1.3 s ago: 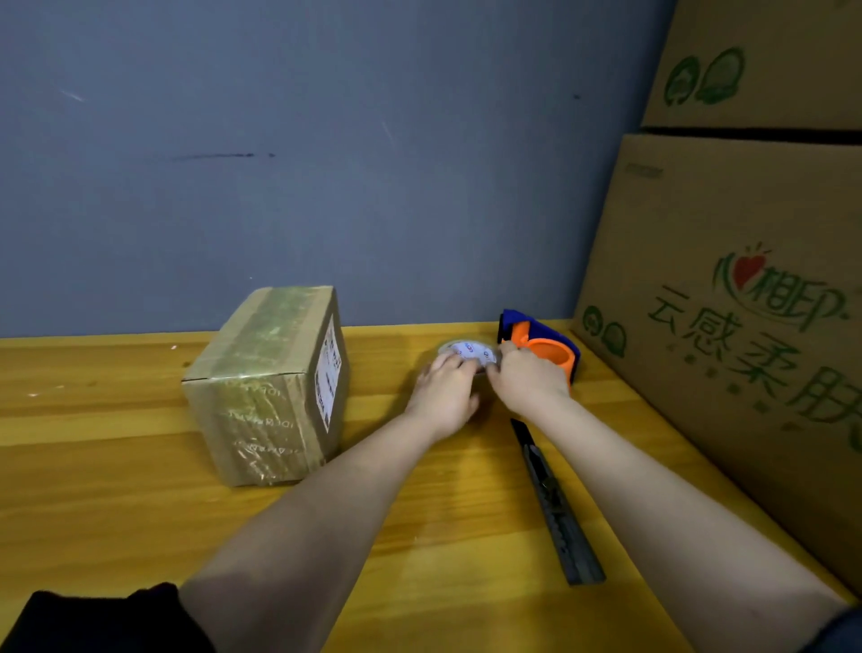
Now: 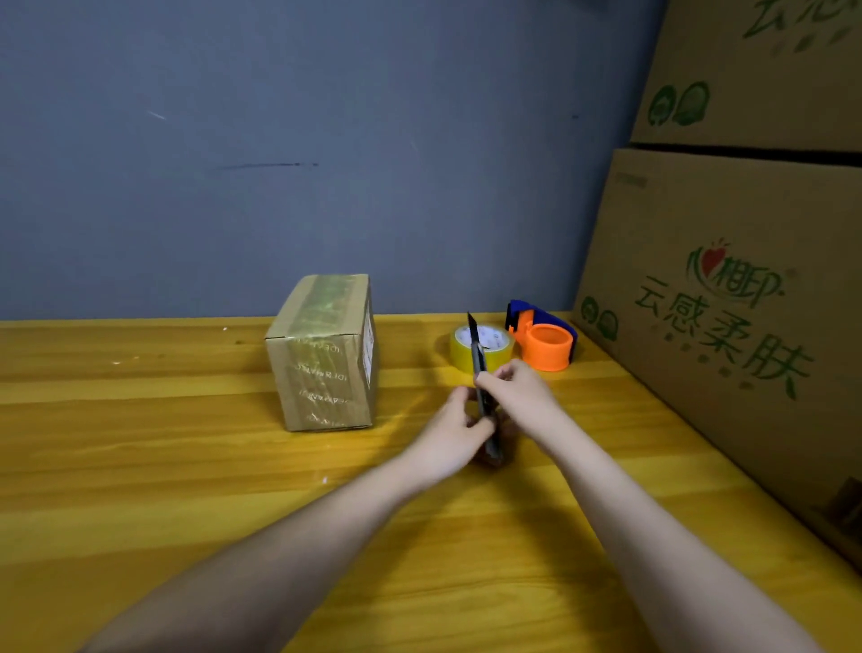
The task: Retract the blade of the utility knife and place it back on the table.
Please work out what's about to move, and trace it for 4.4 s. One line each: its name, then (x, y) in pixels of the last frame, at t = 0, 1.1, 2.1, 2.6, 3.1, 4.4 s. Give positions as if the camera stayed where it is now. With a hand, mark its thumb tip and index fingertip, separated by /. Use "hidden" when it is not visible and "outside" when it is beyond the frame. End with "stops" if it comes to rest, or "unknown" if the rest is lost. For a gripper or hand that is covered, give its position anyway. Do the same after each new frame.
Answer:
black and silver utility knife: (483, 393) (448, 377) (435, 386) (433, 391) (430, 398) (433, 402)
left hand: (500, 418)/(488, 400) (436, 392)/(440, 417) (434, 406)/(451, 411) (433, 415)/(454, 410) (437, 436)/(460, 423) (437, 437)/(446, 402)
right hand: (471, 373)/(487, 380) (432, 373)/(414, 382) (425, 383)/(409, 387) (420, 391)/(405, 385) (413, 412)/(402, 384) (414, 406)/(407, 378)

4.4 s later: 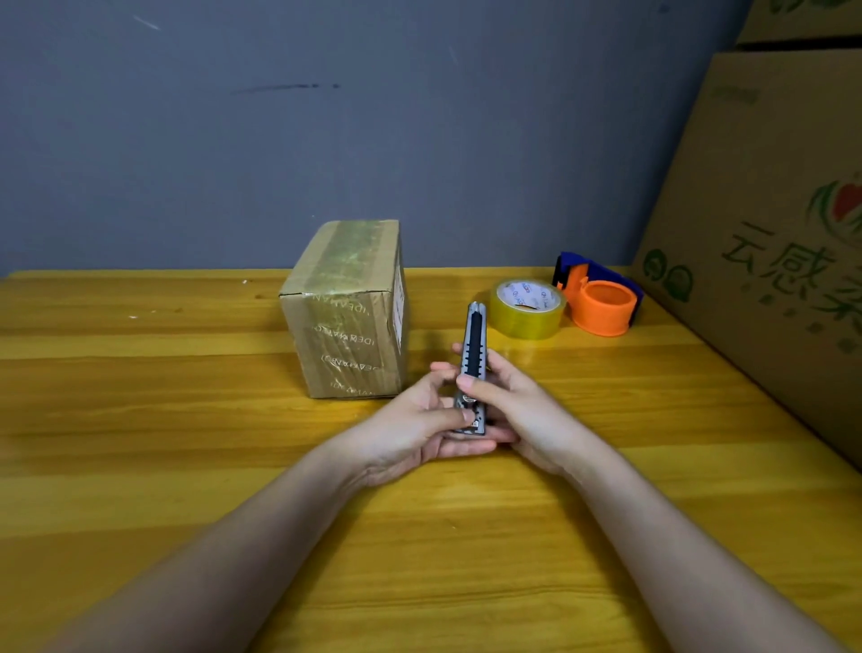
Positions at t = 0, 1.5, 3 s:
black and silver utility knife: (473, 370) (480, 342) (469, 323)
left hand: (480, 414)/(491, 374) (477, 392)/(489, 370) (452, 337)/(454, 336)
right hand: (453, 377)/(445, 344) (468, 366)/(466, 341) (468, 329)/(476, 331)

